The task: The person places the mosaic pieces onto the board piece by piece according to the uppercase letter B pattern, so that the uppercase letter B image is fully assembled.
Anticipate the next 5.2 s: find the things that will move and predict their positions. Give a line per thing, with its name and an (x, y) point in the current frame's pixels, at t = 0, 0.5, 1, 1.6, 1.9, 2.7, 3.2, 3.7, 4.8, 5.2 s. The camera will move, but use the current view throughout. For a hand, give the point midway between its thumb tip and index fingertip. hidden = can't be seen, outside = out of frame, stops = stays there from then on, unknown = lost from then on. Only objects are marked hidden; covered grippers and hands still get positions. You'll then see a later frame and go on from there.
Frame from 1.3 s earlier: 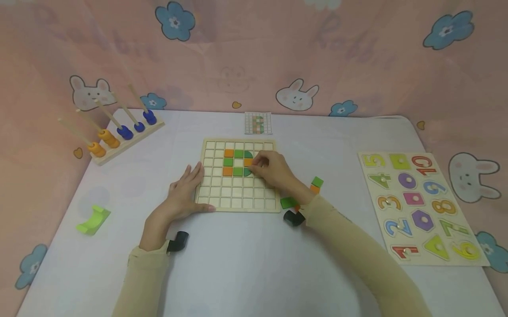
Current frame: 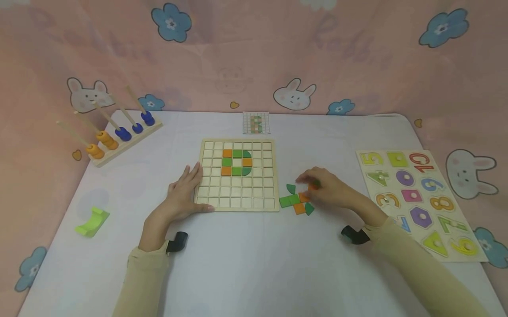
light green square tile: (294, 200) (294, 200) (293, 200) (275, 187) (250, 180) (225, 181) stops
right hand: (306, 188) (302, 199) (300, 201) (283, 184) (260, 178) (235, 179) (240, 178) (263, 176) (316, 189) (316, 191)

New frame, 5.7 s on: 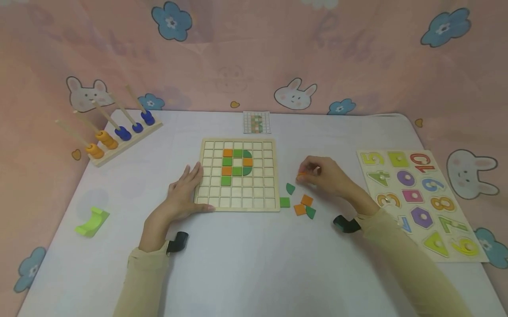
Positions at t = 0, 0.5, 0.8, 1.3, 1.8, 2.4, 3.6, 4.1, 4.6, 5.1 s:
orange square tile: (302, 177) (262, 176) (244, 179) (237, 180) stops
dark green quarter-circle tile: (291, 188) (291, 188) (291, 188) (291, 188) (291, 188) hidden (289, 189) (285, 178) (266, 174) (249, 180)
right hand: (304, 178) (270, 174) (252, 176) (246, 178) (246, 180) (271, 184) (295, 190) (289, 180) (270, 175) (255, 178)

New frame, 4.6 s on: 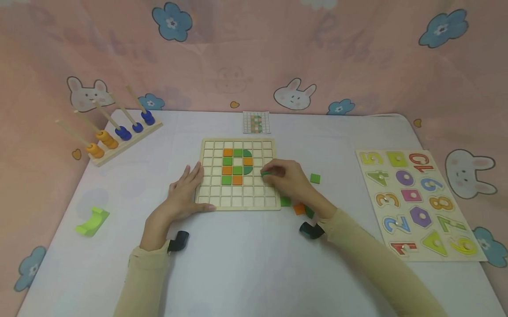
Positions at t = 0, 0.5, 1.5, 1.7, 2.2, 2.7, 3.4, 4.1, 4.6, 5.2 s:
dark green quarter-circle tile: (265, 173) (249, 180) stops
orange square tile: (306, 200) (306, 200) (306, 200) (306, 200) (306, 200) (306, 200) (296, 189) (242, 186) (228, 189) (226, 191)
right hand: (269, 175) (255, 177) (264, 180) (278, 179) (305, 192) (313, 199) (302, 189) (251, 184) (237, 188) (241, 189)

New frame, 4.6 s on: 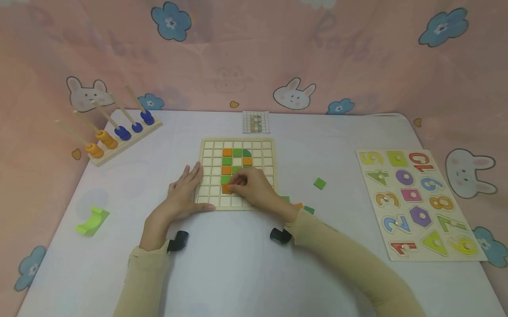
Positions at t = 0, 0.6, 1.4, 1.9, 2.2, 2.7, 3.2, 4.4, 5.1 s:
light green square tile: (320, 183) (320, 183) (320, 183) (320, 183) (320, 183) (307, 182) (283, 178) (247, 189) (247, 190)
right hand: (236, 187) (240, 189) (296, 183) (316, 182) (321, 183) (312, 181) (286, 178) (254, 187) (259, 188)

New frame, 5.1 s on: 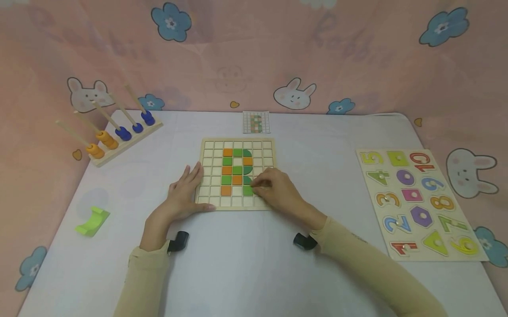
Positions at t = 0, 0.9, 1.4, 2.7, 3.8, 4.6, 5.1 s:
light green square tile: (285, 201) (285, 201) (285, 203) (227, 201) stops
orange square tile: (299, 210) (299, 210) (299, 210) (299, 210) hidden (300, 210) (278, 203)
right hand: (260, 189) (296, 200) (295, 203) (236, 202) (273, 206) (305, 211) (284, 205)

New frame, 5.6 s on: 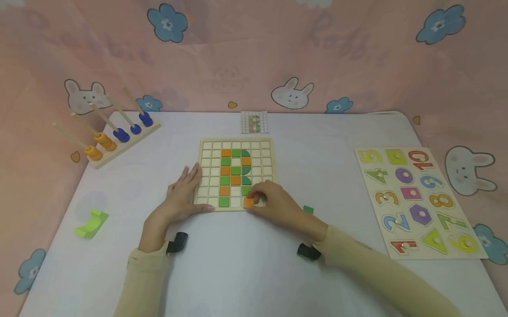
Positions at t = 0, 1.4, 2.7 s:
orange square tile: (248, 203) (236, 202) (236, 202)

